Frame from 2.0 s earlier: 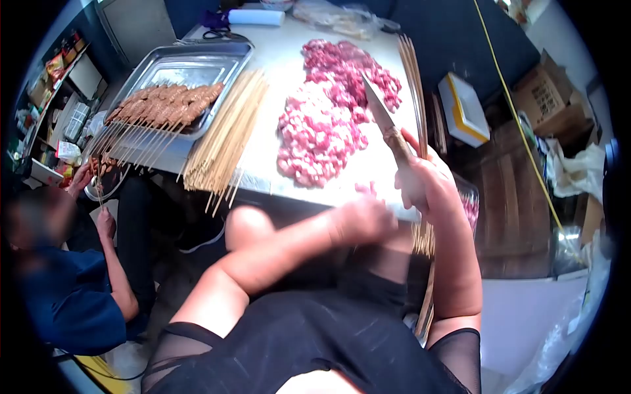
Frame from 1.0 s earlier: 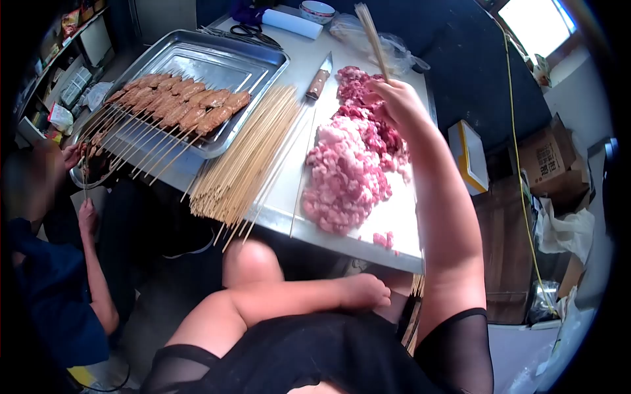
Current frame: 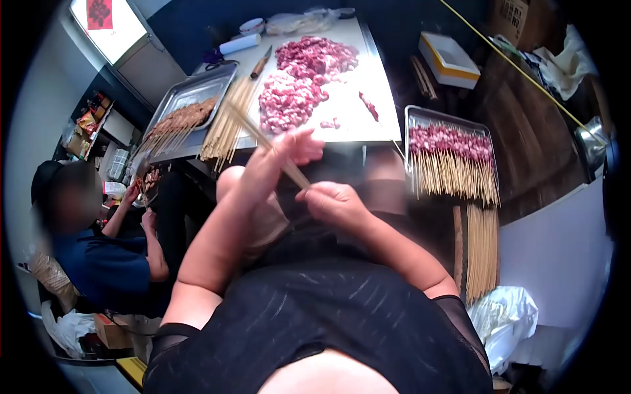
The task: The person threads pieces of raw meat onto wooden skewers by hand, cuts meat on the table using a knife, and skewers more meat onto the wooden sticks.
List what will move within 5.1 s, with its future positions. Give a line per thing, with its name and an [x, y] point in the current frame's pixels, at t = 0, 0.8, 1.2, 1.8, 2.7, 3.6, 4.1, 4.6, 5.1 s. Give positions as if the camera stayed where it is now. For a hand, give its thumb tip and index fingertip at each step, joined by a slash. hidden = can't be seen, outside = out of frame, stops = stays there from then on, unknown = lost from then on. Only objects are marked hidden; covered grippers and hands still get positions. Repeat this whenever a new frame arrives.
small bunch of wooden skewers: [274, 153] [357, 124] [350, 96] [354, 102] [356, 99] [353, 96] [352, 101] [356, 100] [357, 100]
single wooden skewer: hidden [346, 120] [329, 102] [328, 106] [331, 107] stops
small piece of red meat: [328, 124] [327, 111] [314, 72] [309, 74] [308, 75] [316, 80] [310, 84] stops
left hand: [285, 133]/[314, 136] [324, 107]/[327, 113] [305, 73]/[315, 72] [305, 74]/[318, 71] [301, 76]/[312, 72] [309, 79]/[321, 79] [303, 77]/[315, 78] [296, 78]/[308, 77] [294, 75]/[306, 74]
right hand: [309, 195]/[300, 200] [357, 153]/[355, 150] [347, 130]/[347, 137] [350, 140]/[351, 139] [352, 141]/[352, 139] [346, 138]/[347, 135] [350, 145]/[349, 142] stops

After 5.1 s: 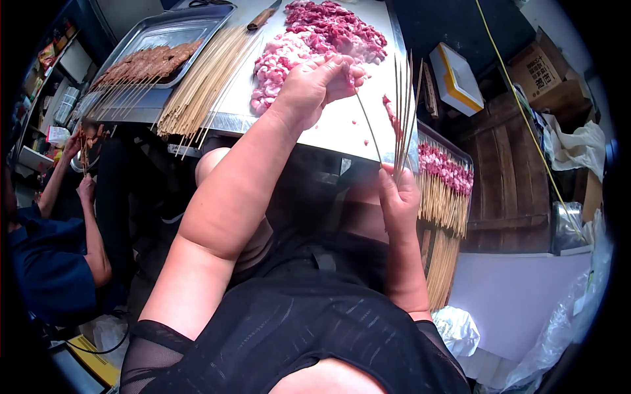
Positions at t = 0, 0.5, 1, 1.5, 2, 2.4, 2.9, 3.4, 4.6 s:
small bunch of wooden skewers: [403, 122] [401, 125] [396, 127] [396, 126] [394, 125] [385, 121] [382, 111] [404, 102] [354, 101]
single wooden skewer: [367, 120] [367, 125] [364, 130] [361, 124] [361, 125] [352, 124] [353, 112] [393, 70] [323, 95]
small piece of red meat: [349, 75] [350, 84] [358, 105] [354, 98] [354, 100] [364, 94] [377, 86] [390, 78] [328, 113]
chunk of raw red meat: hidden hidden hidden [346, 65] [348, 74] [340, 78] [352, 102] [395, 65] [325, 100]
pale piece of fatty meat: hidden hidden hidden hidden hidden hidden hidden [322, 66] [313, 44]
left hand: [340, 58]/[354, 62] [342, 65]/[356, 74] [357, 81]/[366, 91] [339, 62]/[353, 65] [342, 68]/[355, 69] [335, 71]/[350, 75] [352, 95]/[361, 101] [322, 72]/[321, 69] [309, 44]/[321, 49]
right hand: [382, 174]/[382, 168] [385, 175]/[385, 169] [373, 177]/[372, 172] [374, 176]/[374, 170] [373, 175]/[373, 169] [365, 171]/[362, 163] [359, 155]/[356, 146] [384, 115]/[375, 108] [339, 149]/[334, 141]

